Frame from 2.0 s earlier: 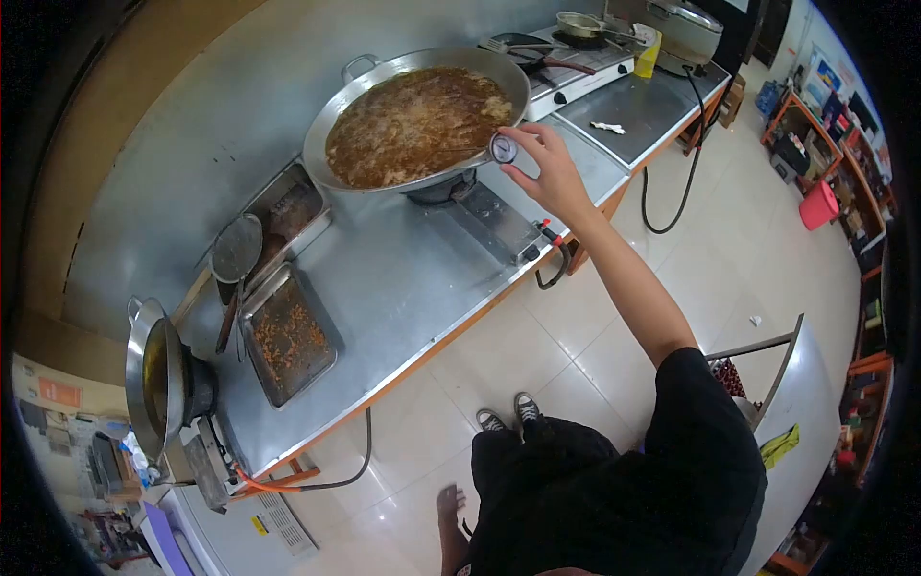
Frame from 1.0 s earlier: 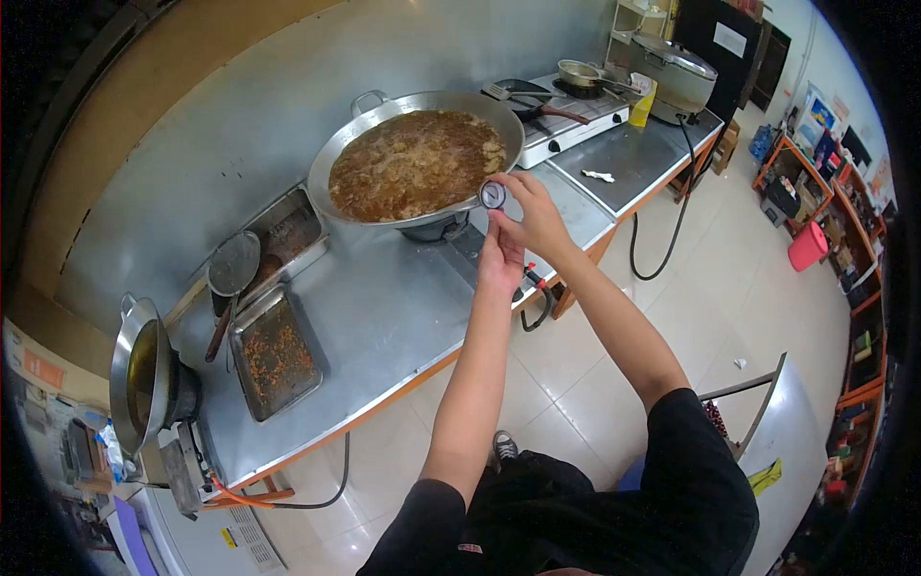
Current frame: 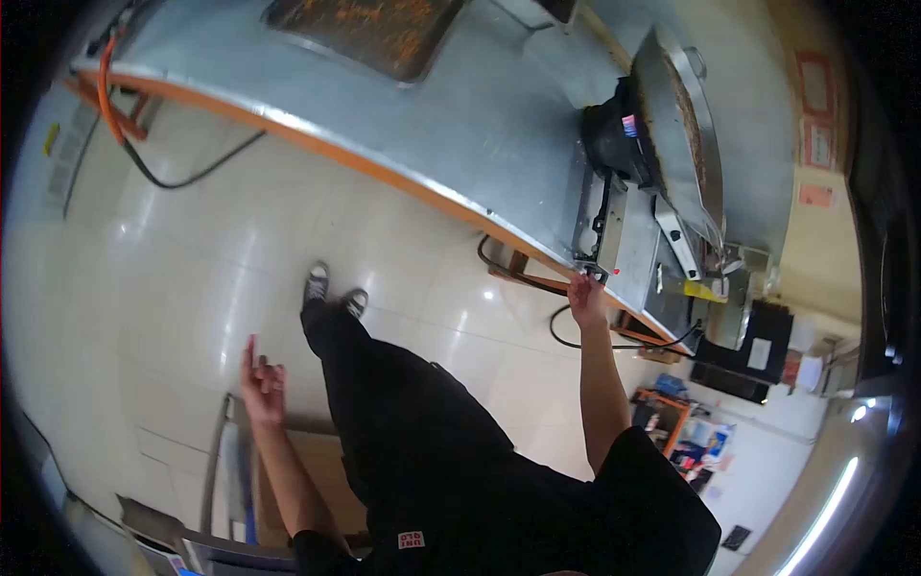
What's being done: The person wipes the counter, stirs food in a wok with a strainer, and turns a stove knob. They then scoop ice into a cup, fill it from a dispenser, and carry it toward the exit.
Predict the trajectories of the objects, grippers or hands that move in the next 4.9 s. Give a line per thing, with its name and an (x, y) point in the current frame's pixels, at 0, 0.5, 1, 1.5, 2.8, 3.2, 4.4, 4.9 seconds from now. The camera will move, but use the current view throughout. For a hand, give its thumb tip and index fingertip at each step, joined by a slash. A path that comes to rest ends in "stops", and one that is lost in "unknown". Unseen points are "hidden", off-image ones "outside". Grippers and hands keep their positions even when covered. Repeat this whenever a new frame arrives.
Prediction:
left hand: (254, 353)/(258, 336) (294, 389)/(299, 384) (290, 402)/(296, 400) (291, 389)/(296, 385) (297, 396)/(302, 393) (298, 393)/(303, 389) (251, 381)/(260, 372) (341, 287)/(350, 291)
right hand: (592, 274)/(585, 275) (590, 261)/(584, 266) (589, 262)/(584, 261) (592, 257)/(585, 260) (589, 260)/(586, 263) (593, 261)/(587, 261) (498, 309)/(489, 319) (477, 337)/(465, 336)

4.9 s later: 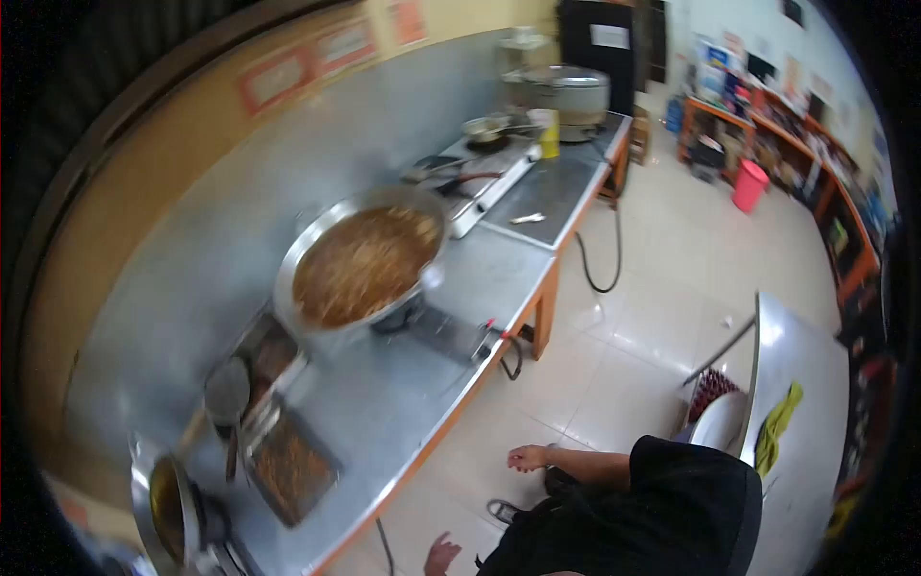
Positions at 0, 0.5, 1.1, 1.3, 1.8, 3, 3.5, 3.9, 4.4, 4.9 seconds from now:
beige plastic mug: hidden hidden hidden (702, 94) (702, 94) (702, 94) (702, 93) (705, 93) (737, 131) (751, 145)
left hand: (443, 537)/(450, 532) (568, 392)/(568, 396) (747, 240)/(747, 252) (757, 225)/(758, 236) (675, 198)/(671, 202) (706, 136)/(704, 138) (703, 94)/(699, 95) (704, 95)/(705, 97) (736, 129)/(736, 131) (750, 145)/(751, 148)
right hand: (510, 463)/(512, 467) (678, 399)/(674, 404) (712, 293)/(709, 297) (733, 279)/(730, 283) (748, 282)/(747, 284) (754, 180)/(753, 182) (748, 151)/(747, 153) (748, 154)/(747, 156) (758, 168)/(760, 171) (758, 169)/(760, 171)

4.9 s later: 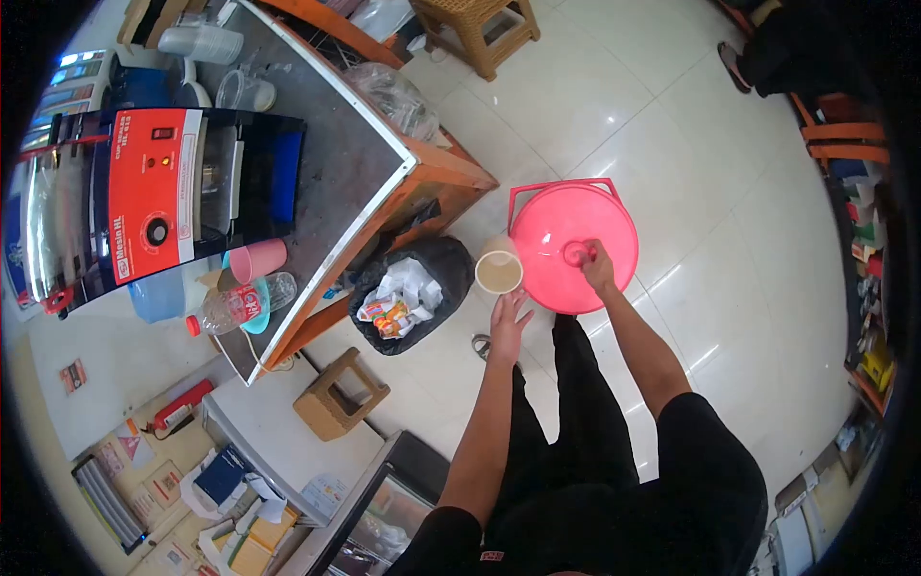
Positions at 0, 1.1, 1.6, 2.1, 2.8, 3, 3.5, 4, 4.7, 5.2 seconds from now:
beige plastic mug: (499, 268) (477, 324) (473, 334) (467, 340) (461, 338) (459, 336) (461, 335) (466, 327) (472, 327) (470, 337)
pink ice bucket lid: (574, 249) (516, 334) (516, 341) (510, 349) (504, 346) (501, 346) (500, 345) (503, 339) (506, 340) (506, 347)
metal ice scoop: hidden hidden hidden (626, 240) (542, 245) (549, 274) (548, 236) (585, 277) (572, 250) hidden
clear plastic ice bag: hidden (550, 233) (548, 228) (571, 230) (578, 223) (575, 224) (573, 215) (551, 219) (551, 219) (572, 224)
left hand: (506, 296)/(518, 293) (488, 349)/(498, 351) (488, 363)/(495, 359) (478, 370)/(485, 364) (470, 366)/(480, 366) (471, 365)/(478, 362) (470, 363)/(477, 359) (476, 354)/(482, 350) (482, 355)/(488, 351) (485, 366)/(489, 362)
right hand: (581, 254)/(586, 245) (571, 228)/(571, 222) (557, 241)/(564, 239) (621, 238)/(625, 235) (549, 229)/(544, 229) (539, 251)/(537, 254) (557, 213)/(553, 216) (580, 270)/(584, 265) (585, 273)/(580, 268) (584, 244)/(586, 240)

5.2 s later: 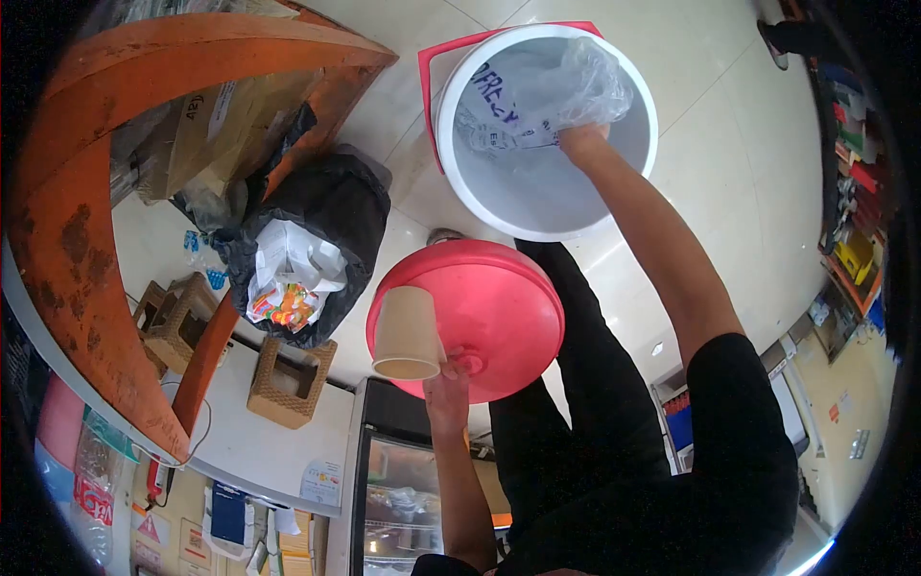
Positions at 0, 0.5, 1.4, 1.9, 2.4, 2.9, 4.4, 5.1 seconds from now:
beige plastic mug: (406, 334) (396, 322) (408, 313) (412, 319) (406, 335) (398, 329) (409, 323) (406, 321)
metal ice scoop: hidden hidden hidden hidden hidden hidden (549, 183) (540, 143)
clear plastic ice bag: (541, 98) (531, 110) (535, 108) (525, 104) (524, 118) (534, 104) (535, 121) (535, 121)
left hand: (443, 371)/(447, 361) (426, 357)/(436, 354) (437, 345)/(448, 339) (442, 355)/(450, 346) (437, 365)/(441, 356) (430, 362)/(434, 352) (441, 357)/(444, 343) (441, 357)/(443, 345)
right hand: (558, 126)/(559, 120) (538, 127)/(537, 120) (555, 146)/(553, 140) (521, 139)/(521, 135) (503, 157)/(506, 158) (535, 119)/(535, 109) (580, 180)/(560, 170) (559, 146)/(549, 135)

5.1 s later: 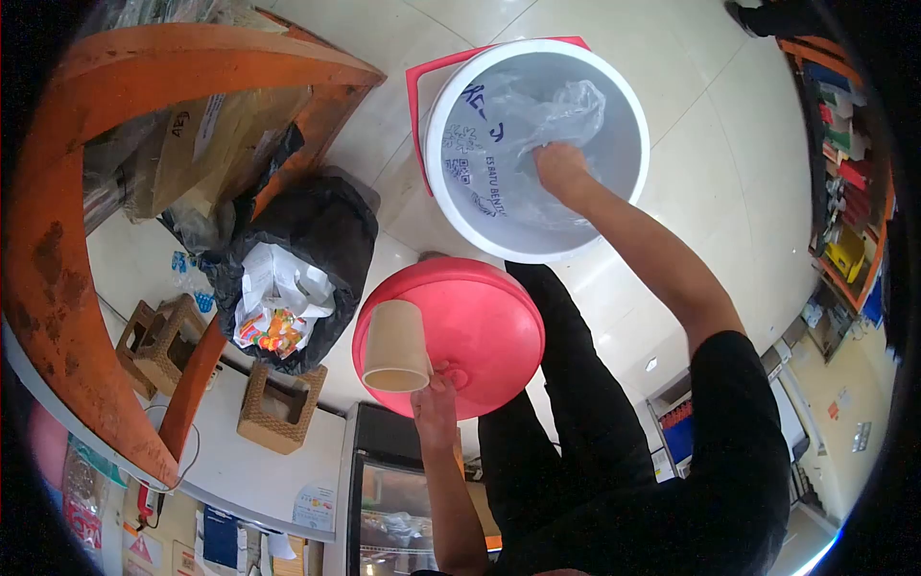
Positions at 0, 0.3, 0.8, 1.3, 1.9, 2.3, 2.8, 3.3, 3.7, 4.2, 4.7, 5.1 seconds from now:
beige plastic mug: (396, 347) (403, 345) (395, 351) (415, 349) (419, 348) (430, 346) (452, 327) (430, 332) (453, 326) (489, 314) (483, 309) (468, 322)
pink ice bucket lid: (452, 338) (454, 336) (444, 344) (469, 345) (472, 357) (477, 357) (476, 347) (471, 356) (491, 345) (490, 369) (496, 361) (498, 354)
metal ice scoop: (530, 163) (535, 157) (542, 150) (533, 184) (557, 213) (572, 201) (560, 195) (564, 237) (631, 194) (633, 297) (606, 338) (576, 194)
left hand: (432, 383)/(435, 371) (432, 379)/(436, 368) (426, 388)/(431, 377) (449, 383)/(459, 382) (444, 386)/(459, 382) (449, 385)/(465, 382) (466, 376)/(481, 360) (453, 374)/(465, 362) (476, 370)/(482, 353) (509, 364)/(525, 375) (506, 357)/(520, 375) (489, 368)/(504, 370)
right hand: (548, 165)/(539, 154) (532, 134)/(527, 123) (562, 153)/(544, 144) (547, 189)/(524, 177) (586, 206)/(560, 193) (616, 186)/(589, 176) (614, 220)/(598, 197) (616, 248)/(597, 213) (667, 218)/(652, 189) (698, 303)/(680, 262) (684, 383)/(678, 328) (634, 204)/(611, 176)

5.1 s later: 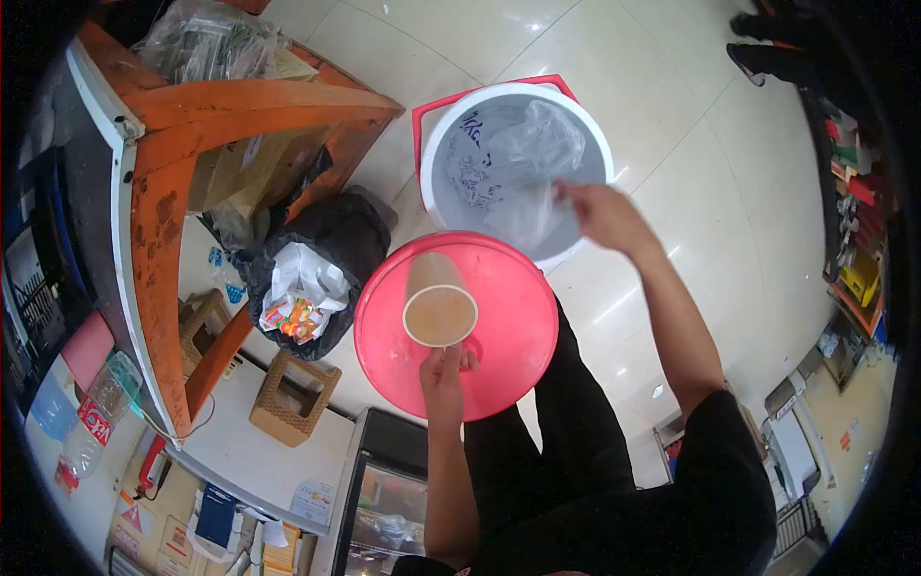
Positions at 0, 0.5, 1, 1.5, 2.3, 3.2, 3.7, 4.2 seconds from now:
beige plastic mug: (439, 304) (432, 313) (425, 319) (433, 325) (437, 298) (420, 312) (402, 340) (492, 206)
pink ice bucket lid: (462, 331) (449, 332) (444, 337) (454, 346) (453, 326) (438, 343) (435, 358) (507, 221)
metal ice scoop: (535, 209) hidden hidden hidden (581, 170) (538, 180) (494, 161) hidden
left hand: (453, 341)/(467, 345) (444, 348)/(455, 362) (438, 353)/(451, 365) (445, 360)/(458, 369) (448, 334)/(462, 341) (433, 347)/(446, 356) (421, 374)/(437, 380) (496, 262)/(502, 294)
right hand: (585, 215)/(565, 193) (537, 170)/(537, 158) (511, 199)/(509, 191) (526, 208)/(519, 205) (628, 193)/(606, 181) (547, 195)/(547, 182) (541, 221)/(541, 203) (539, 242)/(545, 206)

